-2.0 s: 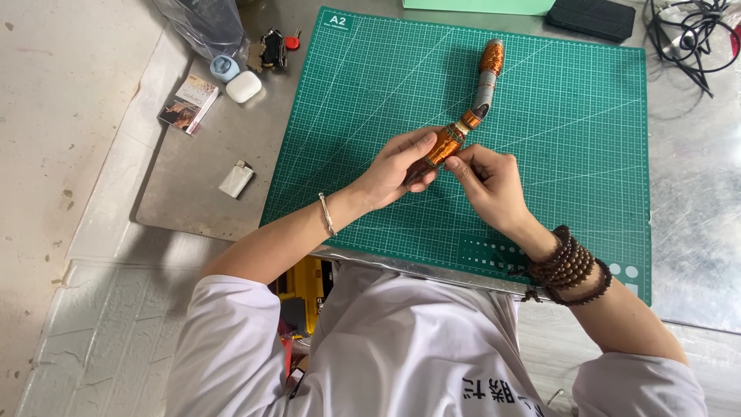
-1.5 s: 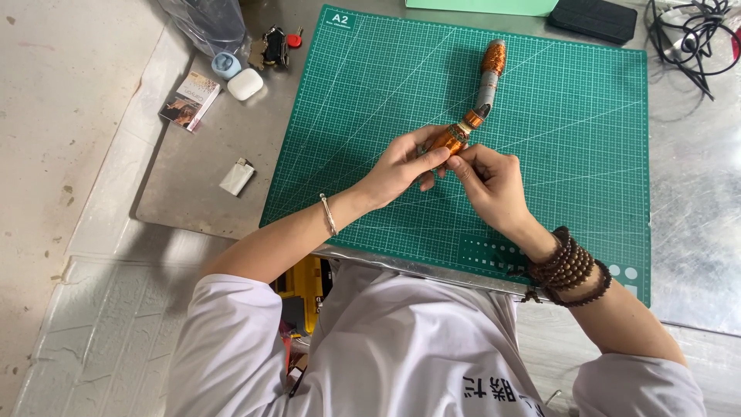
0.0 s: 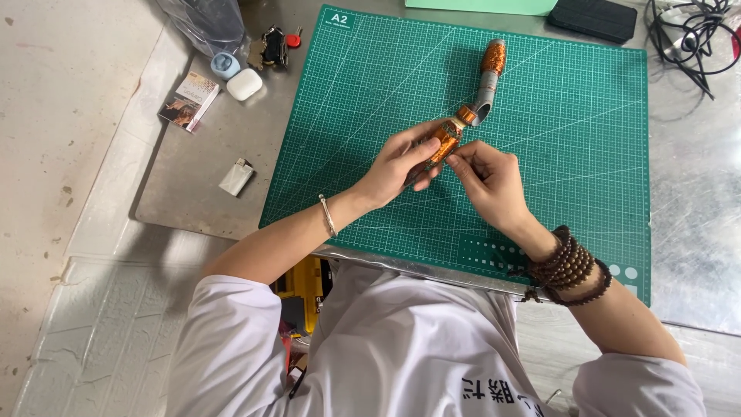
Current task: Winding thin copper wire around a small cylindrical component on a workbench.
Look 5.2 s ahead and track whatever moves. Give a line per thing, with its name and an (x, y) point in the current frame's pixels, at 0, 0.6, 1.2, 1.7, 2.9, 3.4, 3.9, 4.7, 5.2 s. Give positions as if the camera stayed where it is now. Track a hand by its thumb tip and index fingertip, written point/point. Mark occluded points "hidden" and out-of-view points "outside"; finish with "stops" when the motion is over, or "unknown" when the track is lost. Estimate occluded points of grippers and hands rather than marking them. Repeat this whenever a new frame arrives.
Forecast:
left hand: (439, 144)/(454, 123) (448, 156)/(457, 126) (449, 158)/(458, 127) (444, 146)/(452, 120) (432, 141)/(453, 117) (435, 142)/(455, 116) (443, 149)/(459, 126) (431, 134)/(453, 123) (442, 152)/(458, 128)

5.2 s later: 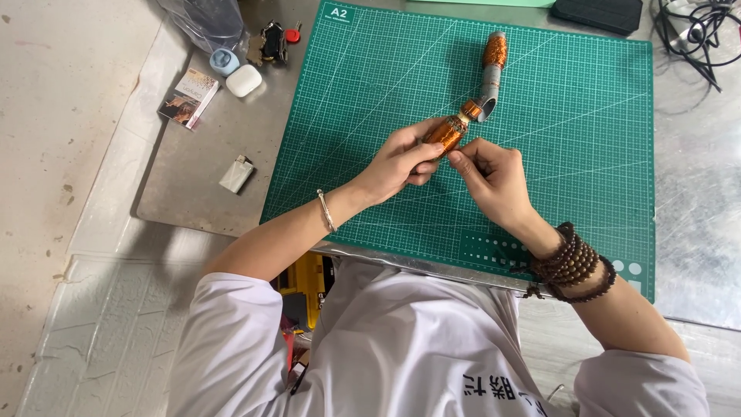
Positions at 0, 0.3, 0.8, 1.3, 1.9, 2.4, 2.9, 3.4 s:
copper-wound motor armature: (448, 136) (448, 137) (446, 138) (443, 132) (434, 120) (431, 121) (438, 130) (437, 125)
left hand: (443, 148)/(459, 123) (445, 150)/(459, 126) (445, 142)/(458, 123) (440, 133)/(457, 117) (426, 119)/(446, 105) (425, 118)/(446, 106) (433, 127)/(454, 115) (432, 124)/(453, 112)
right hand: (454, 152)/(453, 168) (454, 152)/(454, 170) (453, 152)/(453, 168) (453, 153)/(451, 168) (467, 161)/(459, 160) (496, 149)/(488, 148) (495, 141)/(487, 146) (507, 129)/(500, 136)

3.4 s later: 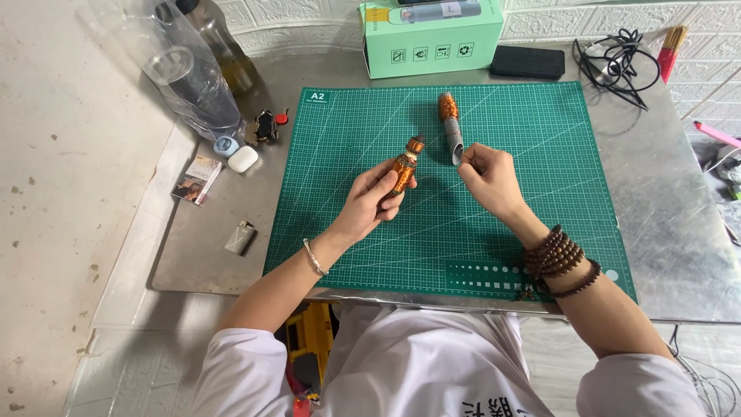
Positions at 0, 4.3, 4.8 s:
left hand: (397, 172)/(414, 160) (401, 184)/(419, 175) (400, 179)/(417, 172)

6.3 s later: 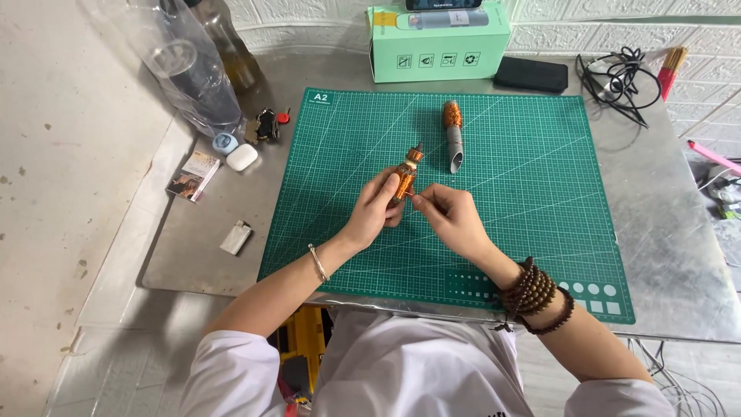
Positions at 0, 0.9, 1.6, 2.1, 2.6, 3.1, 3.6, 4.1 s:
left hand: (397, 175)/(412, 169) (398, 176)/(417, 171) (401, 177)/(418, 173) (404, 177)/(419, 173) (404, 179)/(419, 169) (400, 185)/(415, 172) (405, 183)/(421, 174) (404, 190)/(422, 174)

